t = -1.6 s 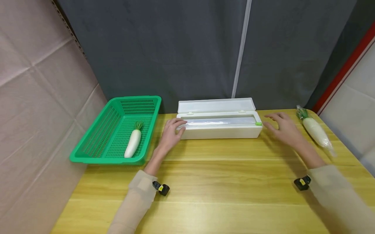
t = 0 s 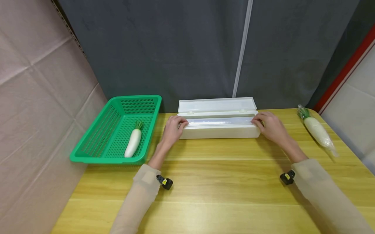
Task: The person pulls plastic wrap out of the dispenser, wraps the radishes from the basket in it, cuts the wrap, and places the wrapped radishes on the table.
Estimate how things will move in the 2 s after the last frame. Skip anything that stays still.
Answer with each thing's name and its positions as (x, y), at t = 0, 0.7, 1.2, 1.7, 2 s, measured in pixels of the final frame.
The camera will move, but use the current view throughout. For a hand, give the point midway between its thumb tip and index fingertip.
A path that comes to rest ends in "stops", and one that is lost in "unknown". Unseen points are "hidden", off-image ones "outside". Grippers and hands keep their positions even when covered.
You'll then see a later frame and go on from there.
sheet of clear plastic wrap: (220, 123) (220, 116) (219, 113) (219, 111) (219, 108)
left hand: (187, 123) (186, 117) (185, 111) (183, 104) (182, 99)
right hand: (254, 121) (254, 111) (255, 106) (258, 100) (261, 94)

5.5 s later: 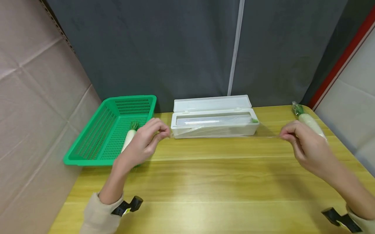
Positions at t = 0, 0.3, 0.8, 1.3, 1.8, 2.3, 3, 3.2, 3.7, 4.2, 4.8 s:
sheet of clear plastic wrap: (220, 130) (219, 136) (217, 148) (217, 154) (218, 155) (217, 155) stops
left hand: (167, 136) (168, 149) (172, 166) (177, 177) (184, 185) (185, 179) (185, 179) (183, 175) (172, 156) (154, 136) (132, 127)
right hand: (283, 137) (279, 148) (265, 168) (258, 180) (258, 182) (256, 177) stops

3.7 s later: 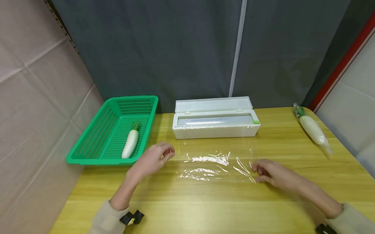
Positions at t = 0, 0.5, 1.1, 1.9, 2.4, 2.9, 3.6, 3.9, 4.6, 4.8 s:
white radish with green top: (131, 142) (131, 142) (131, 142) (131, 142) (131, 142) (130, 143) (128, 136) (128, 132) (139, 121) (145, 123)
left hand: (174, 156) (155, 137) (134, 127) (124, 136) (130, 144) (129, 149) (127, 140) (126, 135) (137, 125) (143, 126)

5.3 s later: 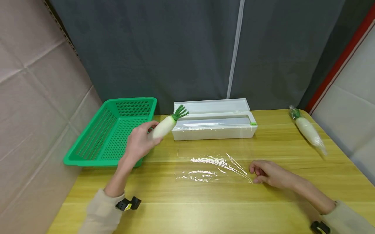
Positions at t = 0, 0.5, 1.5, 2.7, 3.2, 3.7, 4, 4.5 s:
white radish with green top: (164, 127) (187, 136) (219, 151) (217, 154) (215, 155) stops
sheet of clear plastic wrap: (214, 159) (214, 159) (214, 159) (214, 159) (214, 159) (214, 159) (214, 159) (216, 167)
left hand: (159, 132) (182, 141) (213, 153) (208, 154) (199, 156) (191, 160) (183, 169) (179, 181)

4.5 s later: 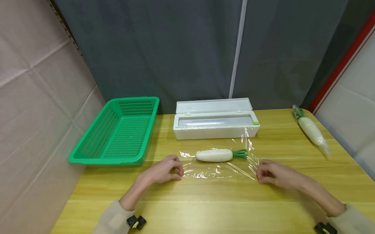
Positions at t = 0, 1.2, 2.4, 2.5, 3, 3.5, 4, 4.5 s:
white radish with green top: (217, 155) (217, 155) (216, 150) (216, 150) (216, 146) stops
sheet of clear plastic wrap: (219, 164) (218, 148) (217, 144) (217, 144) (217, 142) stops
left hand: (181, 180) (180, 155) (182, 143) stops
right hand: (260, 183) (262, 154) (256, 142) (256, 142) (254, 143) (251, 141) stops

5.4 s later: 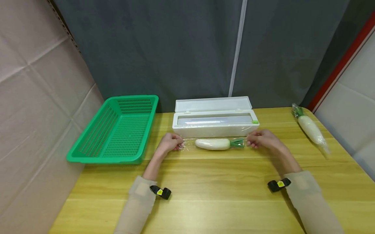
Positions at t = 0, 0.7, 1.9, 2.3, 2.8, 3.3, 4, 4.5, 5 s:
sheet of clear plastic wrap: (216, 140) (200, 141) stops
left hand: (182, 142) (178, 133) (214, 128) (230, 125) (247, 124) (255, 121) (253, 122) (251, 121) (249, 122)
right hand: (248, 139) (262, 127) (248, 121) stops

